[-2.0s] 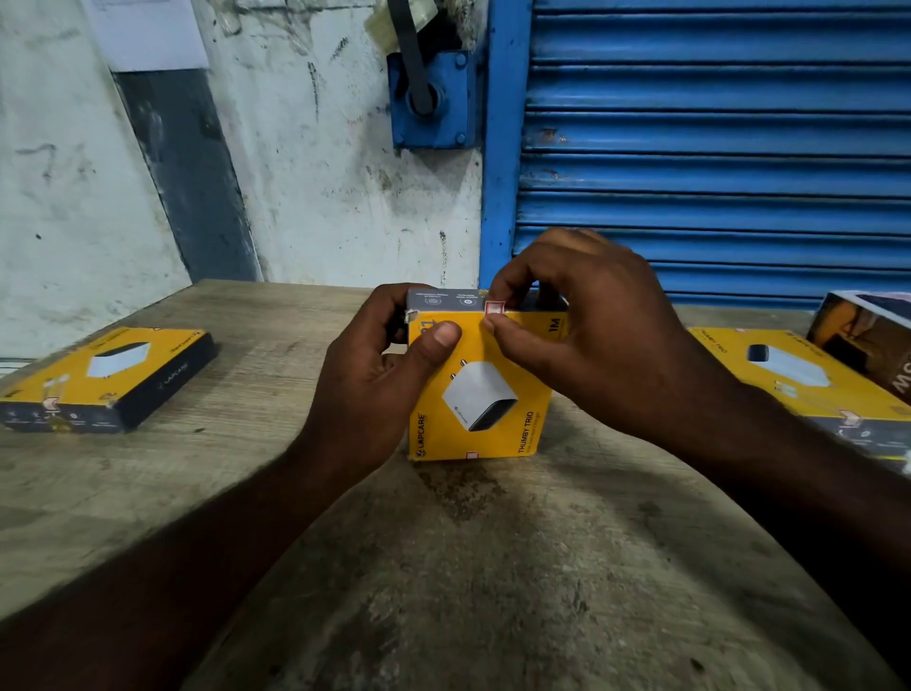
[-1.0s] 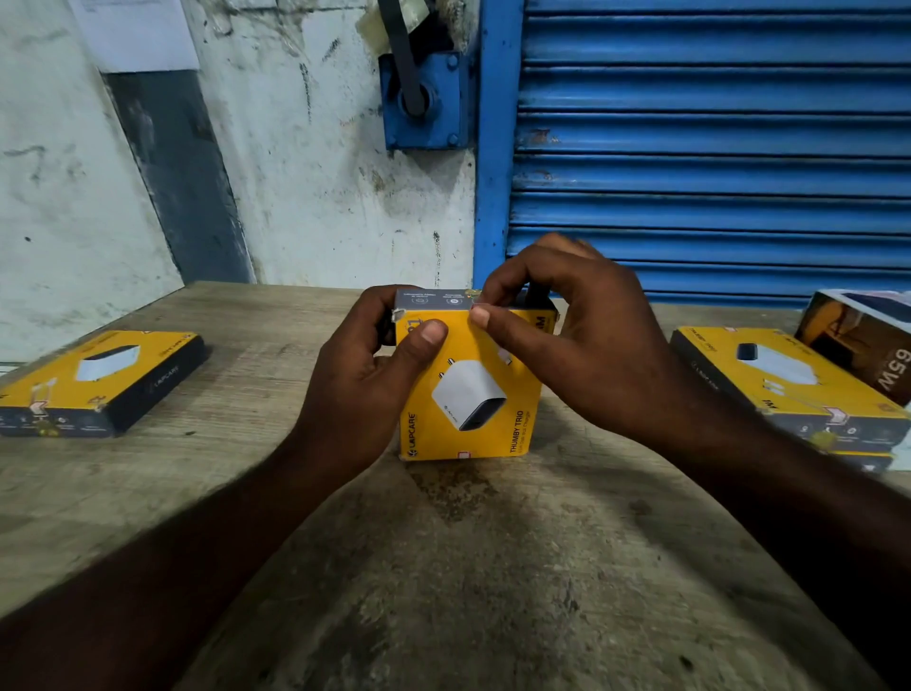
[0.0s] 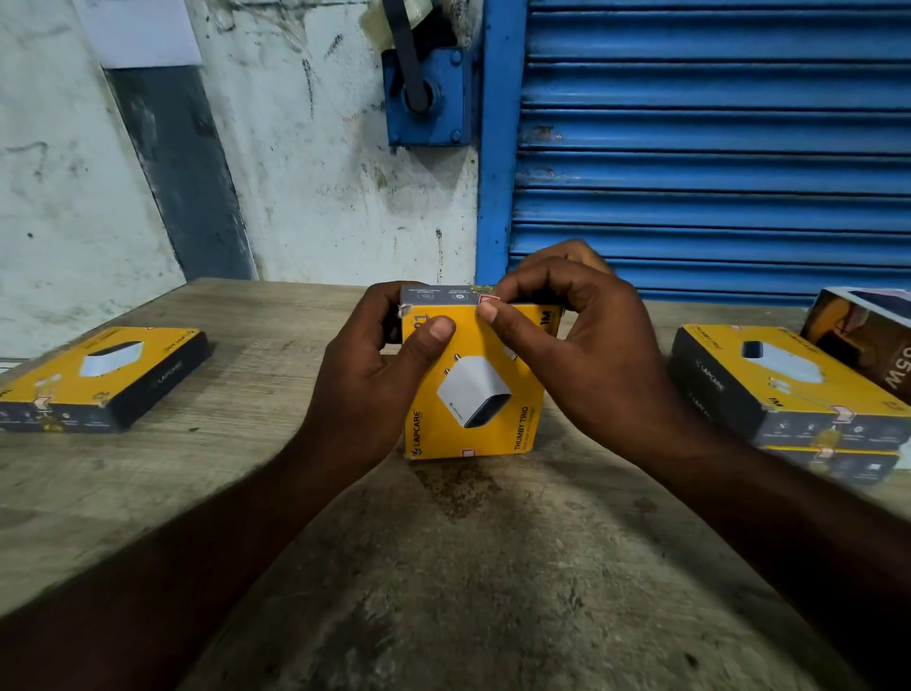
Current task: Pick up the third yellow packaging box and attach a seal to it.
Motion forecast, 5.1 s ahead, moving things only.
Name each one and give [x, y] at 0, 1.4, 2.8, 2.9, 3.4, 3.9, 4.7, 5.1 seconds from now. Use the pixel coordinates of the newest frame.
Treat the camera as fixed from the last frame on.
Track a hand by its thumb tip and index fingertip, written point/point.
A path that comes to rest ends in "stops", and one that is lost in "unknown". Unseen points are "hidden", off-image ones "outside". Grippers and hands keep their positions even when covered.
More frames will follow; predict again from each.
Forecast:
small red-bordered white seal: [488, 302] [488, 301] [474, 309] stops
left hand: [438, 313]/[437, 288] [438, 316]/[437, 289] [441, 321]/[414, 254] [426, 331]/[414, 260] [470, 313]/[418, 262] [430, 338]/[421, 265] [433, 329]/[427, 268] [432, 326]/[425, 266]
right hand: [485, 301]/[492, 295] [484, 309]/[493, 288] [483, 306]/[483, 282] [477, 307]/[486, 280] [517, 308]/[486, 287] [485, 310]/[489, 284] [502, 326]/[496, 289] [504, 334]/[483, 315]

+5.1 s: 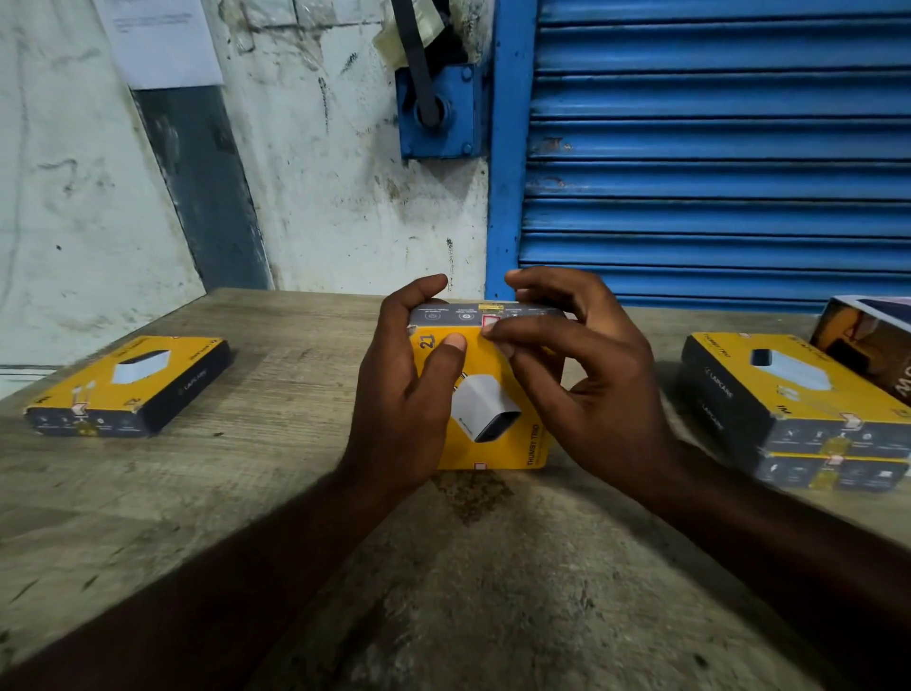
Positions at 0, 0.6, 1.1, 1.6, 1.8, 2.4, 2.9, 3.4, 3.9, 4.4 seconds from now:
yellow charger box: [484, 389] [483, 388] [483, 387] [482, 390] [481, 392] [487, 391] [485, 340] [485, 339] [494, 338] [495, 341]
small red-bordered white seal: [488, 325] [489, 326] [488, 322] [491, 324] [491, 322] [495, 330] [485, 330] [488, 353] [494, 355] [501, 357]
left hand: [447, 336]/[439, 279] [445, 338]/[440, 284] [444, 336]/[441, 287] [449, 333]/[447, 297] [448, 330]/[446, 296] [476, 338]/[447, 290] [472, 323]/[444, 288] [492, 345]/[445, 309] [450, 344]/[449, 304] [464, 346]/[455, 309]
right hand: [515, 344]/[495, 326] [506, 332]/[491, 315] [507, 326]/[481, 305] [485, 326]/[488, 294] [495, 323]/[484, 295] [516, 326]/[506, 289] [502, 355]/[523, 299] [479, 387]/[518, 309] [496, 350]/[523, 313] [520, 334]/[524, 319]

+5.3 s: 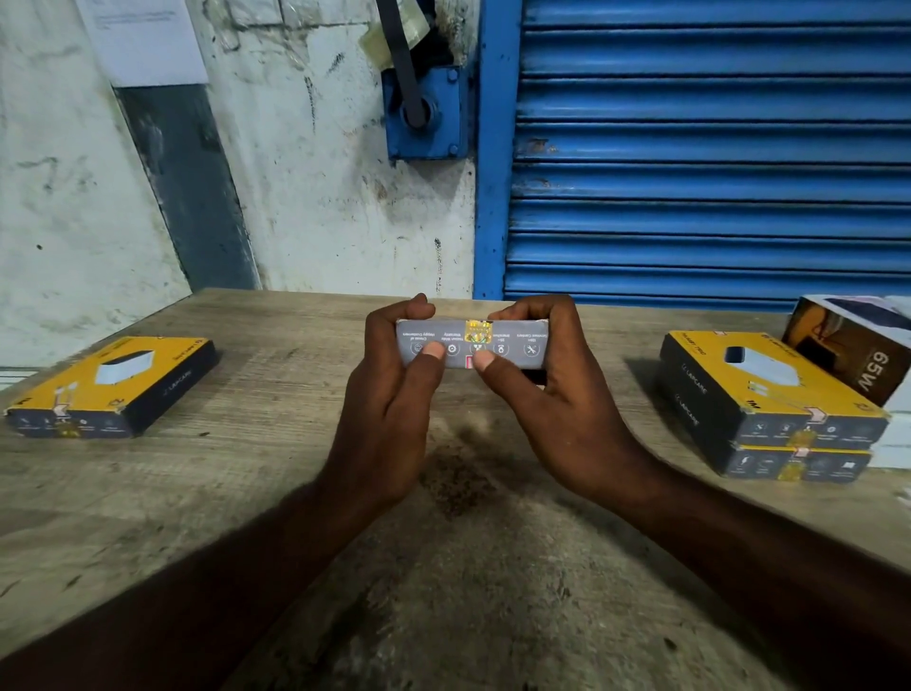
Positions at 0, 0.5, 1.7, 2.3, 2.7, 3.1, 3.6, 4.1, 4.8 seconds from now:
yellow charger box: [473, 345] [470, 345] [485, 386] [452, 392] [478, 382] [510, 358] [468, 330] [518, 341] [792, 346]
small red-bordered white seal: [471, 362] hidden [490, 310] [461, 318] [499, 292] [531, 276] [482, 258] [498, 273] hidden
left hand: [428, 343]/[430, 307] [472, 359]/[433, 311] [459, 331]/[439, 287] [457, 331]/[415, 285] [465, 359]/[434, 289] [503, 420]/[463, 293] [442, 344]/[439, 301] [482, 356]/[494, 330] [721, 336]/[709, 346]
right hand: [480, 350]/[501, 323] [499, 340]/[497, 327] [496, 321]/[518, 295] [468, 359]/[495, 315] [513, 313]/[521, 301] [543, 294]/[544, 292] [503, 335]/[518, 307] [552, 317]/[551, 295] [788, 325]/[800, 341]

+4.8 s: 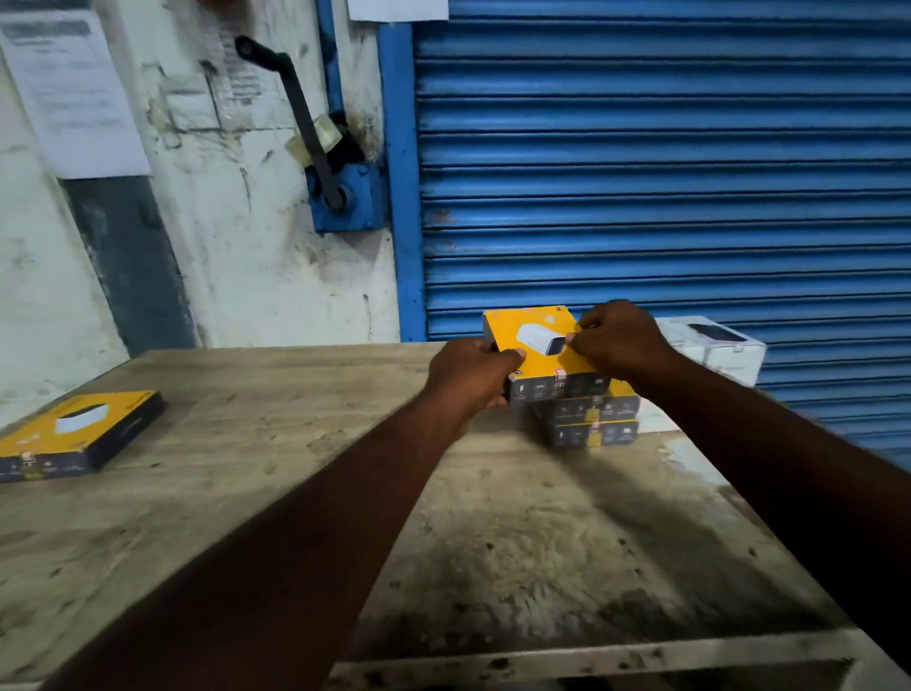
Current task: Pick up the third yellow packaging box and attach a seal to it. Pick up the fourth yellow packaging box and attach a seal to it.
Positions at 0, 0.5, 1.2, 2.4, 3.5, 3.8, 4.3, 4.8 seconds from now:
yellow charger box: [544, 352] [563, 361] [572, 363] [582, 359] stops
yellow charger box: [71, 432] [71, 432] [71, 432] [71, 432] [92, 428] [162, 414] [324, 377] [348, 384]
small red-bordered white seal: [27, 457] [27, 457] [27, 457] [27, 457] [69, 450] [145, 428] [318, 379] [341, 393]
left hand: [523, 351]/[519, 358] [541, 351]/[531, 359] [554, 357]/[540, 369] [341, 378]/[341, 376] [30, 442]/[42, 441] [107, 420]/[112, 413] [293, 366]/[295, 373] [337, 382]/[342, 382]
right hand: [569, 341]/[579, 351] [561, 358]/[598, 342] [581, 357]/[603, 337] [382, 378]/[394, 370] [91, 459]/[125, 421] [170, 436]/[195, 400] [328, 394]/[350, 360] [355, 407]/[374, 372]

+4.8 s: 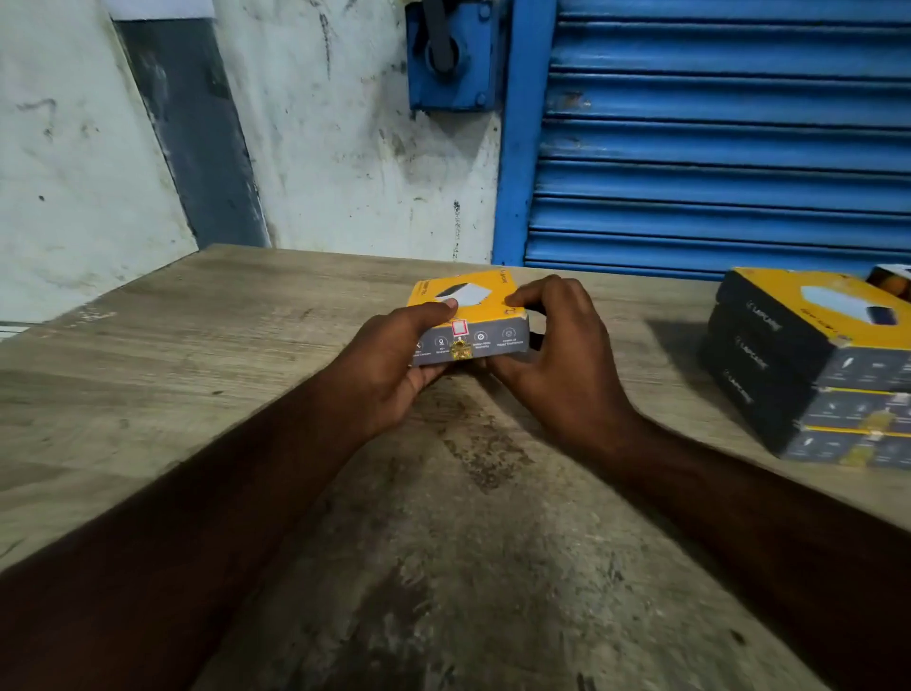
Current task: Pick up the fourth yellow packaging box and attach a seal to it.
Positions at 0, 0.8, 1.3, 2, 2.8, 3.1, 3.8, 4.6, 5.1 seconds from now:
yellow charger box: [467, 315] [452, 287] [453, 290] [451, 292] [447, 296] [449, 300] [444, 298] [444, 306] [441, 308]
small red-bordered white seal: [460, 328] [459, 336] [465, 341] [468, 341] [474, 342] [479, 346] [475, 341] [484, 343] [487, 333]
left hand: [453, 311]/[455, 310] [441, 288]/[452, 281] [442, 290]/[455, 282] [443, 289]/[455, 280] [447, 296]/[454, 285] [449, 299]/[455, 288] [444, 296]/[449, 286] [452, 301]/[464, 291] [459, 305]/[460, 291]
right hand: [479, 350]/[509, 303] [473, 346]/[469, 320] [471, 355]/[471, 330] [464, 352]/[470, 335] [473, 339]/[475, 337] [485, 340]/[477, 347] [484, 333]/[479, 325] [498, 338]/[489, 338] [510, 313]/[499, 314]

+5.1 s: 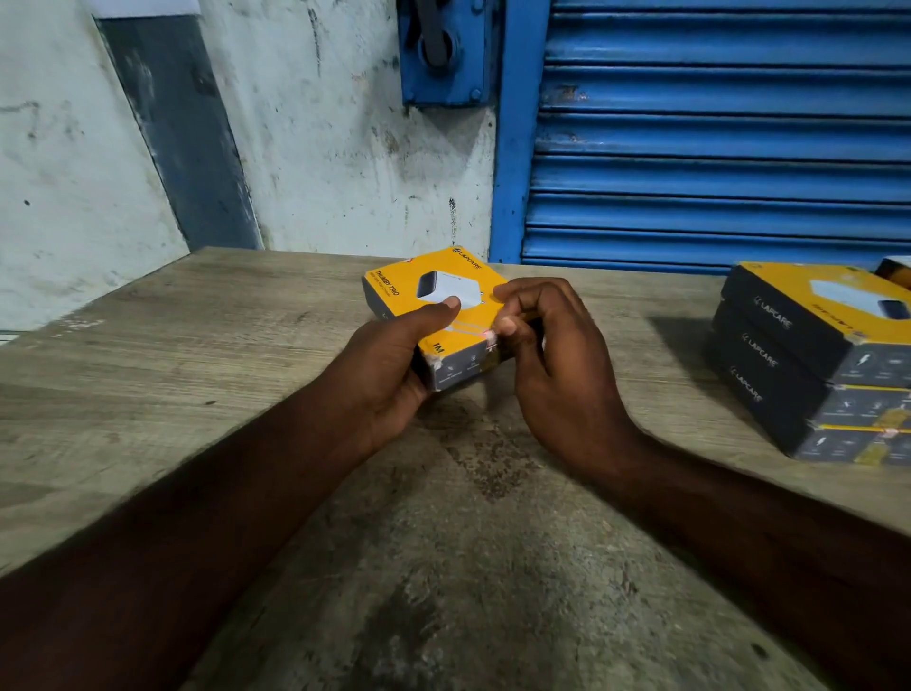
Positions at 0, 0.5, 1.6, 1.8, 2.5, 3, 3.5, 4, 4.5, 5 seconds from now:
yellow charger box: [440, 311] [434, 310] [436, 320] [436, 321] [431, 318] [418, 316] [430, 318] [426, 316] [449, 324] [451, 329]
small red-bordered white seal: [490, 338] [477, 345] [480, 340] [479, 339] [476, 339] [479, 336] [483, 330] [475, 334] [473, 342] [470, 348]
left hand: [458, 307]/[458, 292] [448, 307]/[443, 294] [452, 307]/[453, 298] [450, 305]/[451, 303] [444, 306]/[446, 302] [427, 304]/[427, 298] [438, 306]/[438, 305] [434, 305]/[435, 302] [447, 314]/[452, 307] [449, 315]/[450, 311]
right hand: [512, 315]/[500, 316] [484, 339]/[474, 331] [484, 327]/[478, 324] [484, 331]/[478, 326] [483, 334]/[475, 329] [482, 326]/[475, 332] [475, 334]/[477, 294] [471, 335]/[478, 328] [465, 356]/[470, 329] [461, 362]/[462, 340]

